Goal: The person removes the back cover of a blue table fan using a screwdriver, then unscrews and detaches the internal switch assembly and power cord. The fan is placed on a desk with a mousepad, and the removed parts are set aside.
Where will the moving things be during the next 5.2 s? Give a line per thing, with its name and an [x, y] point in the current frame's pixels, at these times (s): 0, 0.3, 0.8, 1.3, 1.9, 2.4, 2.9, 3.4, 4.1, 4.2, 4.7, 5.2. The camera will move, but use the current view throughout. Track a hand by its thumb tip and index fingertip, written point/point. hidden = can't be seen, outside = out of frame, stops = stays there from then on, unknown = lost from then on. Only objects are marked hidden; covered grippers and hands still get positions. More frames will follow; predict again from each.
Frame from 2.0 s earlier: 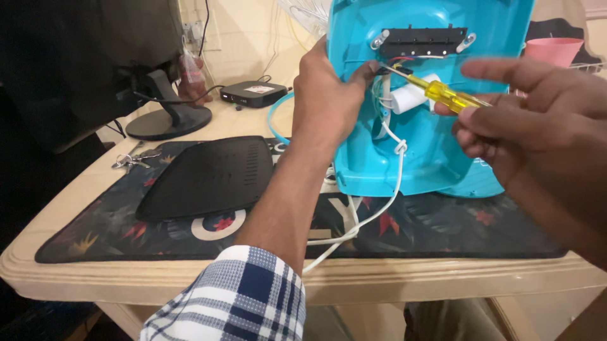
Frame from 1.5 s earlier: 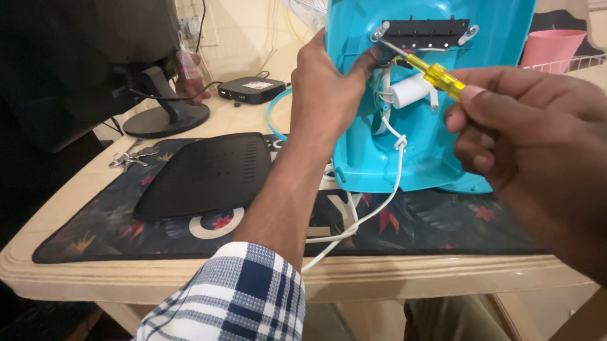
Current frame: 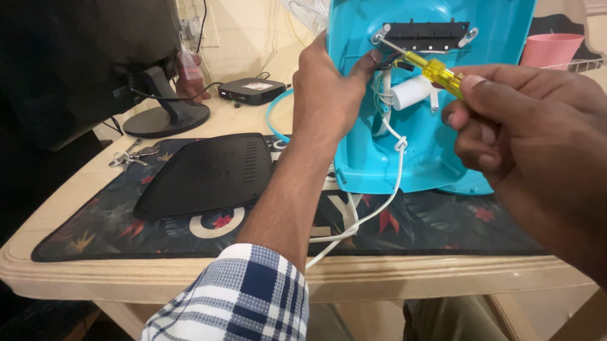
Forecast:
yellow screwdriver: [438, 73] [440, 47] [444, 30] [447, 57] [447, 48] [438, 46] [444, 46] [447, 55] [456, 45] [455, 46] [451, 29] [446, 40]
left hand: [375, 55]/[355, 40] [375, 53]/[357, 37] [381, 49]/[365, 28] [386, 54]/[361, 35] stops
right hand: [475, 75]/[452, 96] [468, 53]/[452, 54] [474, 48]/[462, 28] [468, 69]/[454, 58] [468, 64]/[461, 38] [455, 66]/[442, 34] [450, 46]/[462, 29] [454, 55]/[441, 36] [469, 53]/[470, 43] [466, 53]/[466, 47] [454, 36]/[454, 21] [454, 50]/[454, 31]

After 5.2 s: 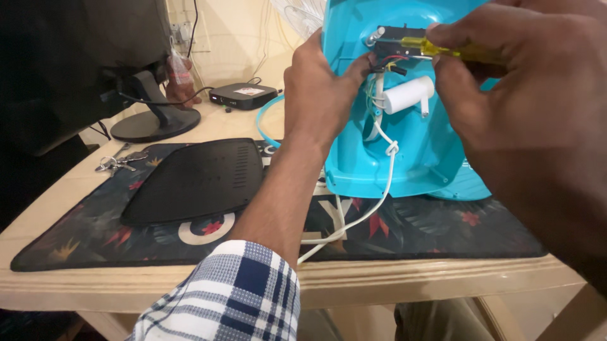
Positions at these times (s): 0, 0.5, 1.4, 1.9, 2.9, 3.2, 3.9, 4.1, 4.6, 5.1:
yellow screwdriver: [434, 45] [435, 55] [446, 69] [442, 61] [436, 50] [435, 44] [440, 47] [438, 56] [438, 51] [441, 54]
right hand: [442, 55]/[441, 38] [438, 68]/[448, 45] [469, 77]/[452, 83] [465, 71]/[450, 99] [446, 66]/[438, 43] [447, 52]/[451, 34] [457, 57]/[449, 42] [454, 64]/[445, 46] [452, 60]/[444, 42] [455, 69]/[436, 50]

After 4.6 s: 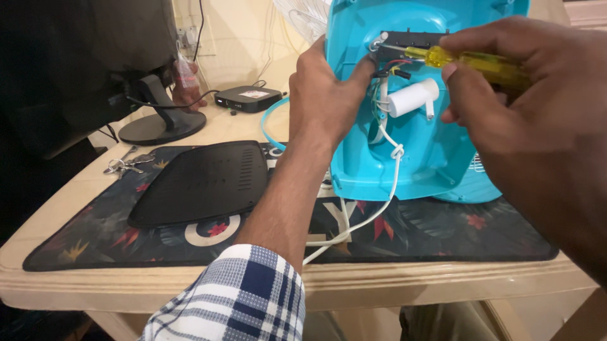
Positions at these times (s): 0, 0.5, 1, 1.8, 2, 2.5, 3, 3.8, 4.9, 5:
yellow screwdriver: [440, 57] [444, 60] [543, 153] [445, 210] stops
small metal screw: [373, 45] [373, 45] [373, 45] [373, 45] [373, 45] [369, 46] [366, 48] [371, 49] [384, 105] [373, 113]
left hand: [371, 58]/[355, 42] [365, 59]/[350, 42] [374, 41]/[356, 46] [362, 46]/[355, 50] [351, 54]/[355, 50] [354, 74]/[351, 44] [360, 78]/[349, 43] [362, 76]/[352, 46] [345, 91]/[313, 53] [337, 101]/[298, 60]
right hand: [455, 65]/[447, 47] [459, 74]/[439, 55] [563, 165]/[561, 154] [457, 207]/[455, 190] [440, 119]/[448, 119] [362, 44]/[383, 54] [372, 49]/[378, 45] [380, 52]/[385, 49] [388, 108]/[395, 104] [377, 117]/[383, 113]

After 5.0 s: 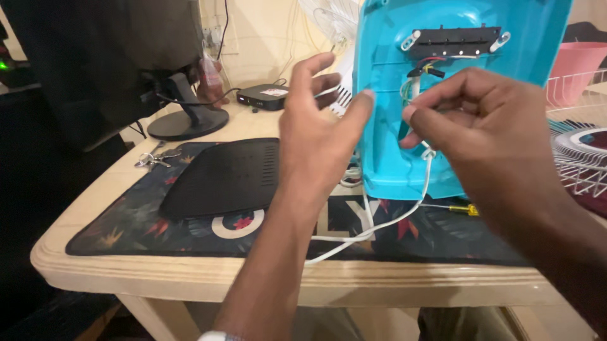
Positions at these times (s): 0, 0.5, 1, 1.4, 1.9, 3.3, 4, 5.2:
yellow screwdriver: [471, 209] [471, 209] [471, 209] [471, 209] [471, 209] [471, 209] [470, 211] [567, 55]
blue table fan: [450, 97] [450, 97] [450, 97] [450, 97] [450, 97] [450, 97] [434, 97] [429, 97]
black plastic fan cover: [228, 177] [220, 176] [184, 161] [167, 165] [164, 169] [199, 171] stops
small metal screw: [406, 109] [336, 149] [300, 177] [276, 178] [284, 188] hidden hidden hidden
left hand: [369, 96]/[329, 55] [290, 202]/[259, 175] [245, 171]/[239, 169] [207, 193]/[210, 188] [223, 182]/[226, 176] [398, 81]/[345, 49] [425, 54]/[390, 43] [421, 46]/[398, 34]
right hand: [411, 113]/[416, 109] [337, 159]/[334, 154] [303, 180]/[303, 179] [279, 179]/[278, 178] [288, 188]/[284, 185] [506, 206]/[508, 187] [497, 227]/[506, 224] [598, 82]/[567, 69]

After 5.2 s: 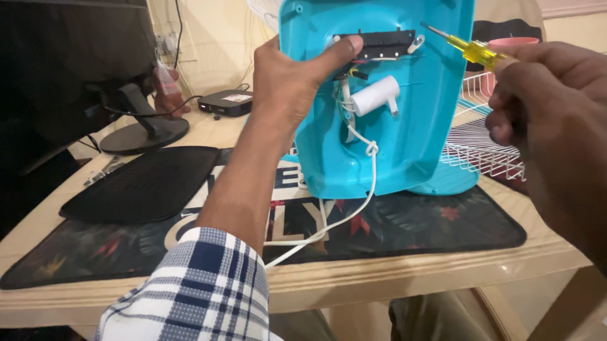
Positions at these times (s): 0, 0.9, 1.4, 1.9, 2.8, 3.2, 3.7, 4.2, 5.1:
yellow screwdriver: [477, 54] [485, 56] [483, 45] [481, 45] [484, 45] [488, 46] [480, 50] [481, 52] [469, 64]
left hand: [355, 50]/[337, 40] [364, 44]/[323, 1] [365, 47]/[316, 1] [367, 50]/outside [369, 49]/outside [367, 52]/outside [368, 54]/outside [365, 55]/outside [362, 53]/outside
right hand: [503, 76]/[481, 66] [526, 59]/[496, 57] [512, 41]/[493, 54] [506, 47]/[484, 42] [505, 44]/[491, 41] [508, 49]/[493, 36] [491, 44]/[488, 47] [478, 51]/[477, 44] [483, 72]/[485, 65]

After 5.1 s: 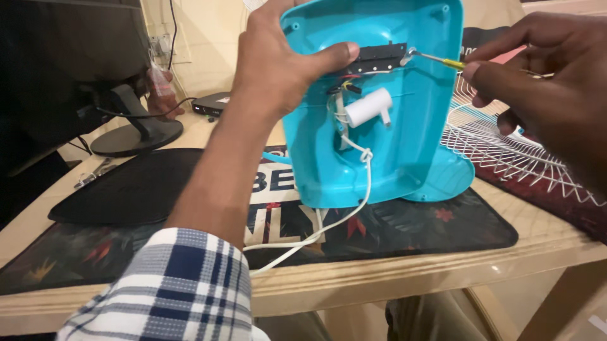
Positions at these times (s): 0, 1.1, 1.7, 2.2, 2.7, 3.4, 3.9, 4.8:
yellow screwdriver: [460, 65] [472, 68] [471, 68] [472, 49] [463, 61] [461, 58] [472, 63] [471, 62]
left hand: [354, 54]/outside [352, 54]/[314, 3] [351, 55]/[313, 2] [352, 56]/[318, 4] [351, 56]/[313, 11] [352, 56]/[314, 9] stops
right hand: [474, 74]/[477, 67] [494, 70]/[484, 66] [487, 70]/[484, 64] [481, 42]/[482, 48] [464, 71]/[457, 54] [461, 60]/[460, 65] [461, 80]/[456, 62] [458, 75]/[461, 70]

